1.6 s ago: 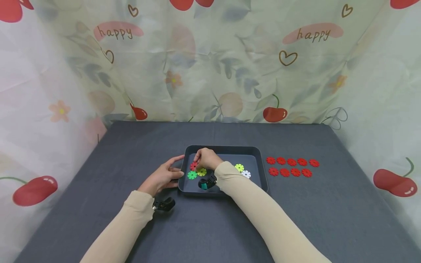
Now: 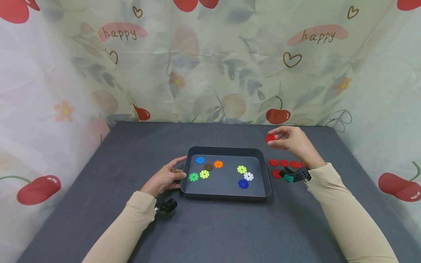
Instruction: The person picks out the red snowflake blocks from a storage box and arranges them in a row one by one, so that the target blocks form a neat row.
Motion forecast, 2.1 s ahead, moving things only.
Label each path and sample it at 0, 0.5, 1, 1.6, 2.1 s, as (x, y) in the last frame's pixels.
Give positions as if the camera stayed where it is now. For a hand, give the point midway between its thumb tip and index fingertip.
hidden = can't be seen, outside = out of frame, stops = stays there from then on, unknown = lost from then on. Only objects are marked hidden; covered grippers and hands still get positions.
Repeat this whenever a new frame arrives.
red snowflake block: (270, 139) (314, 156) (323, 173) stops
right hand: (266, 139) (307, 154) (316, 172) (317, 175) (318, 175)

